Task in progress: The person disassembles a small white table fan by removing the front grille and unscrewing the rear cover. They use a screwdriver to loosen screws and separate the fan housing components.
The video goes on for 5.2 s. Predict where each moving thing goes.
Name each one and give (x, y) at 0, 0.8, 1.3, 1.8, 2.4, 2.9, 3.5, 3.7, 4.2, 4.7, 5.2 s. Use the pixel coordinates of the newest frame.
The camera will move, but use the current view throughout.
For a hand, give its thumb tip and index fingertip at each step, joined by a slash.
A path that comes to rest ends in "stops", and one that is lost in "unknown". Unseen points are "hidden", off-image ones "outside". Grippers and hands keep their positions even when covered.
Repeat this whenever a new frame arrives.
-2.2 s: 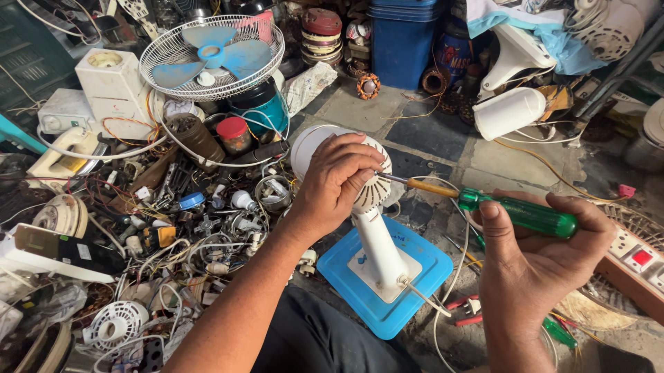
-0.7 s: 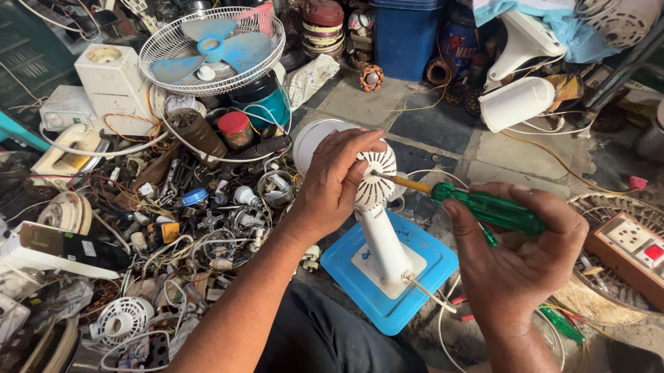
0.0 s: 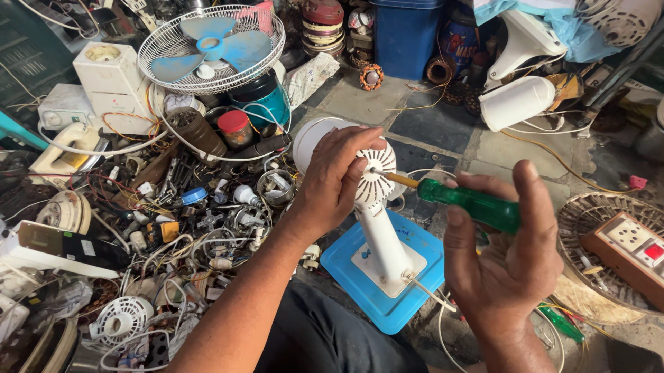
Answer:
right hand: (455, 209)/(529, 175) (465, 205)/(541, 162) (463, 210)/(533, 169) (463, 215)/(531, 169) (459, 222)/(524, 179) (462, 224)/(525, 184) (460, 217)/(527, 176) (450, 221)/(511, 181) (475, 215)/(535, 189) (455, 216)/(526, 177) (449, 220)/(510, 196)

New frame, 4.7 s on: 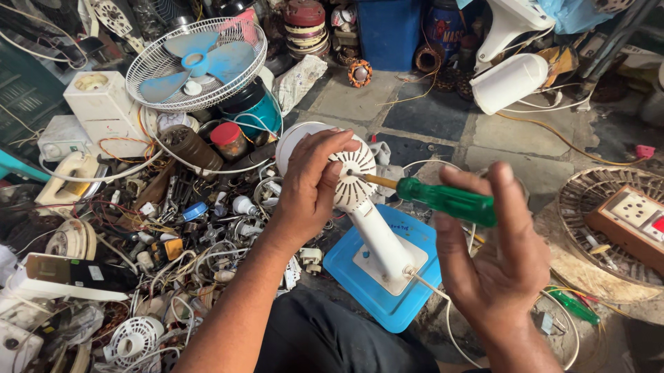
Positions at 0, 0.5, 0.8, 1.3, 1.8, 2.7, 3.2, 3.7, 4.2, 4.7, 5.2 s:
green-handled screwdriver: (422, 193) (421, 197) (420, 198) (423, 197) (412, 192) (409, 203) (419, 202) (416, 211) (437, 222) (427, 218) (455, 225)
left hand: (341, 161)/(348, 132) (338, 162)/(346, 134) (336, 163)/(344, 135) (337, 165)/(345, 136) (349, 183)/(336, 134) (360, 207)/(323, 144) (361, 206)/(323, 141) (355, 206)/(318, 143) (359, 202)/(319, 145) (364, 203)/(326, 145) (364, 198)/(355, 158)
right hand: (436, 212)/(499, 167) (432, 216)/(486, 187) (431, 219)/(480, 191) (432, 216)/(483, 183) (425, 213)/(481, 163) (411, 229)/(432, 186) (424, 226)/(452, 193) (422, 229)/(447, 215) (451, 243)/(480, 232) (436, 240)/(460, 228) (467, 248)/(503, 237)

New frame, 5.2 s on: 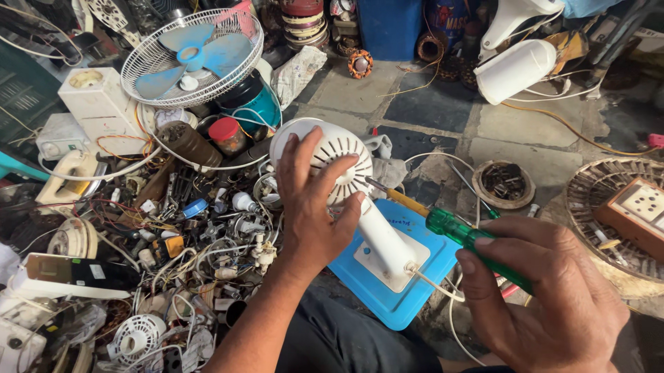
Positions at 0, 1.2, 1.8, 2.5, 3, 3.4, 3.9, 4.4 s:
green-handled screwdriver: (448, 226) (443, 216) (446, 213) (440, 225) (442, 207) (464, 228) (440, 230) (430, 225)
left hand: (359, 196)/(349, 157) (359, 188)/(354, 176) (348, 192)/(350, 180) (348, 193)/(351, 183) (346, 196)/(349, 184) (345, 202)/(322, 146) (321, 181)/(296, 130) (334, 186)/(302, 135)
right hand: (461, 249)/(496, 238) (471, 232)/(496, 225) (474, 226)/(498, 217) (464, 246)/(486, 239) (472, 222)/(486, 202) (493, 246)/(520, 236) (457, 254)/(495, 246) (451, 247)/(475, 246)

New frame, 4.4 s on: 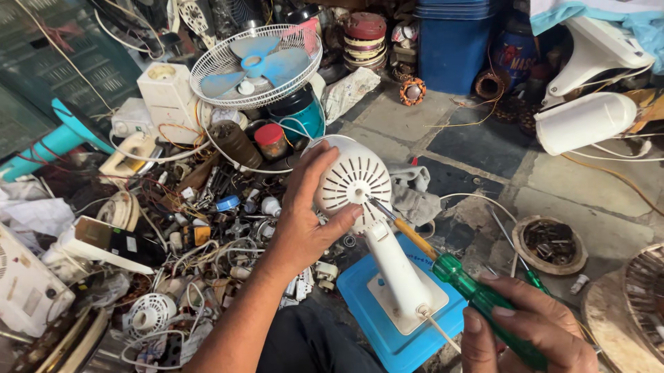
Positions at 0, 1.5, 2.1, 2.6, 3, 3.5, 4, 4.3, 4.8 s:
green-handled screwdriver: (454, 276) (444, 265) (455, 269) (457, 272) (447, 274) (455, 274) (433, 271) (437, 264) (442, 260)
small white table fan body: (371, 220) (363, 221) (362, 219) (362, 220) (362, 220) (362, 221) (357, 222) (359, 223) (363, 224)
left hand: (357, 210)/(333, 153) (363, 212)/(337, 153) (363, 209)/(364, 196) (364, 210)/(363, 198) (361, 209)/(360, 198) (362, 211)/(357, 181) (350, 207)/(325, 161) (358, 210)/(332, 160) (365, 212)/(338, 161)
right hand: (475, 306)/(505, 313) (459, 296)/(499, 293) (476, 300)/(522, 295) (484, 304)/(529, 305) (466, 305)/(494, 298) (479, 309)/(514, 296) (447, 308)/(481, 296) (450, 299)/(479, 282) (457, 290)/(484, 278)

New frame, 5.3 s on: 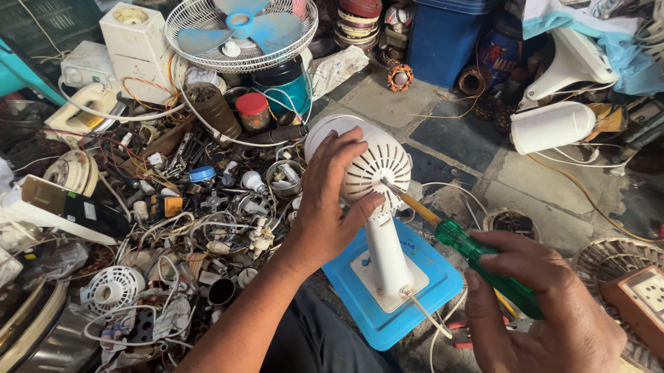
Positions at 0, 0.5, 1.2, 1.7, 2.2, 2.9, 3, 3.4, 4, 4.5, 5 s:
green-handled screwdriver: (458, 239) (455, 238) (453, 240) (447, 237) (450, 242) (441, 245) (438, 241) stops
right hand: (468, 268)/(496, 254) (465, 267)/(490, 253) (460, 271)/(487, 256) (456, 269)/(481, 255) (461, 276)/(482, 263) (443, 272)/(485, 248) (444, 273)/(485, 245) (443, 276)/(471, 258) (442, 275)/(478, 251) (432, 270)/(467, 243) (440, 267)/(469, 253)

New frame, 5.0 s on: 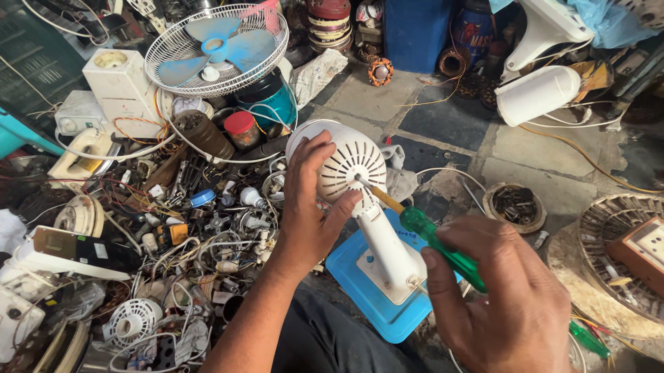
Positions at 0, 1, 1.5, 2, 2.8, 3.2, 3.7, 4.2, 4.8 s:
green-handled screwdriver: (421, 226) (428, 232) (428, 230) (410, 230) (426, 229) (425, 229) (439, 217) (426, 222) (433, 224)
left hand: (356, 192)/(331, 148) (363, 199)/(337, 152) (360, 197)/(335, 151) (357, 195)/(332, 150) (370, 215)/(332, 149) stops
right hand: (430, 250)/(455, 231) (441, 263)/(457, 251) (443, 261)/(459, 244) (412, 260)/(443, 238) (434, 254)/(463, 238) (432, 257)/(459, 238) (452, 243)/(480, 218) (432, 247)/(463, 216) (444, 243)/(474, 218)

